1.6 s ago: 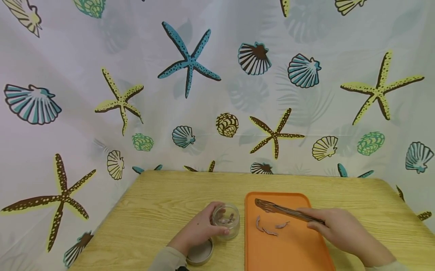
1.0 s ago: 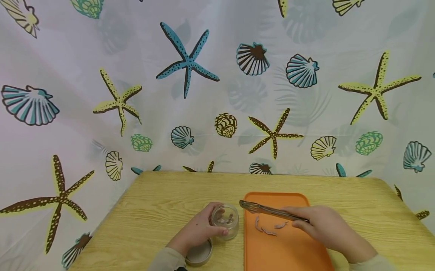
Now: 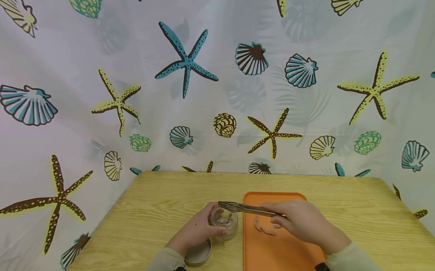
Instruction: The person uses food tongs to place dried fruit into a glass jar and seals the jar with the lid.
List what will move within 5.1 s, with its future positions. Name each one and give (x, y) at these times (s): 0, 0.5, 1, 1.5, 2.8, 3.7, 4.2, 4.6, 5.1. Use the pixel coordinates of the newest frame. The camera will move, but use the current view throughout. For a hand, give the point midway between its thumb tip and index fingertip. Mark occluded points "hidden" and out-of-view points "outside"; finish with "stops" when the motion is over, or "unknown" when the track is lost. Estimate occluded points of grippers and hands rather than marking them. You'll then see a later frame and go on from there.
metal food tongs: (256, 210) (259, 210) (273, 211) (283, 212) (308, 225) (309, 226) (306, 221) (300, 217) (287, 212)
dried fruit strip: (277, 227) (277, 227) (277, 227) (277, 227) (277, 227) (283, 222) (279, 216) (273, 210) (260, 206)
right hand: (248, 205) (251, 206) (262, 207) (272, 208) (297, 220) (298, 222) (295, 218) (289, 213) (276, 208)

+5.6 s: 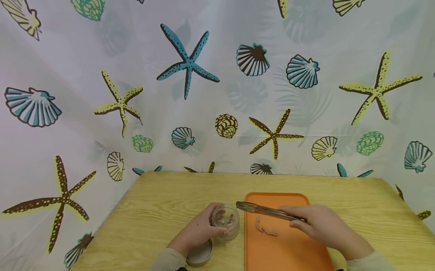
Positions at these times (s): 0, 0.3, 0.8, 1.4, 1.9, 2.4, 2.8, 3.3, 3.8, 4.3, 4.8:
metal food tongs: (273, 212) (267, 214) (259, 214) (257, 214) (261, 214) (268, 215) (276, 217) (288, 224) (295, 231) (299, 233) (298, 228)
dried fruit strip: (246, 207) (240, 209) (232, 210) hidden hidden hidden hidden hidden hidden hidden hidden
dried fruit strip: (270, 233) (270, 233) (270, 233) (270, 233) (270, 233) (270, 233) (270, 233) (270, 233) (270, 233) (272, 229) (270, 223)
right hand: (264, 208) (259, 209) (252, 209) (249, 209) (253, 209) (258, 210) (265, 213) (278, 220) (285, 226) (289, 228) (288, 224)

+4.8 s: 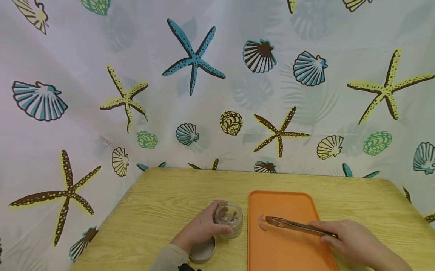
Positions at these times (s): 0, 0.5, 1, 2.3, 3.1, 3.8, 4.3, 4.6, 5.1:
metal food tongs: (302, 227) (297, 220) (287, 214) (264, 211) (273, 214) (288, 220) (292, 227) stops
dried fruit strip: (274, 222) (268, 214) (259, 208) (235, 207) hidden hidden hidden hidden hidden
right hand: (292, 223) (287, 216) (278, 211) (257, 207) (263, 209) (277, 216) (281, 222) stops

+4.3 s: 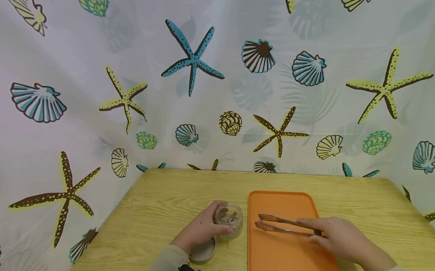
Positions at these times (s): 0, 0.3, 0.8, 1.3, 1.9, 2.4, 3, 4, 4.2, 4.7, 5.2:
metal food tongs: (292, 227) (293, 227) (294, 228) (294, 226) (292, 221) (290, 217) (282, 213) (267, 213) (267, 213) (278, 210) (294, 206)
dried fruit strip: (260, 223) (260, 223) (260, 221) (258, 219) (257, 212) (254, 208) (245, 205) (230, 210) hidden hidden hidden
right hand: (281, 222) (281, 223) (283, 223) (283, 221) (283, 217) (280, 213) (273, 210) (258, 209) (258, 209) (267, 206) (280, 203)

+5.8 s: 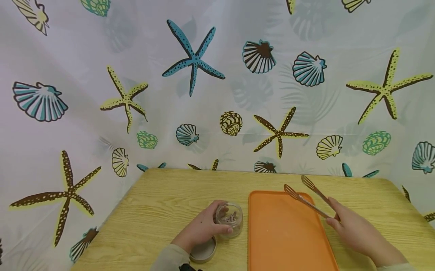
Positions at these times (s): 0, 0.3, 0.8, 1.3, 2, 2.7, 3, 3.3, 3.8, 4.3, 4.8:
metal food tongs: (322, 206) (335, 206) (346, 212) (347, 217) (348, 220) stops
left hand: (218, 205) (218, 205) (219, 205) (218, 205) (219, 204) (219, 205) (219, 205) (219, 205) (219, 205) (219, 206) (205, 221)
right hand: (304, 200) (314, 200) (325, 207) (322, 210) (302, 203) (259, 204) (245, 204) (232, 206) (220, 208) stops

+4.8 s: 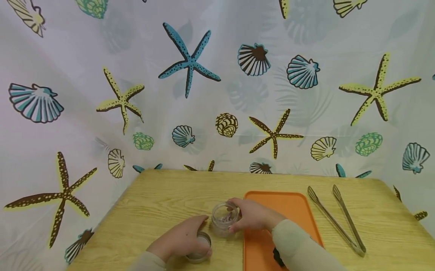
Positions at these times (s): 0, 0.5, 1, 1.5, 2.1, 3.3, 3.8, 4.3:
round jar lid: (198, 248) (197, 247) (199, 235) (201, 224) (209, 214) (218, 213) stops
left hand: (201, 222) (191, 234) (191, 225) (195, 211) (202, 200) (212, 200) stops

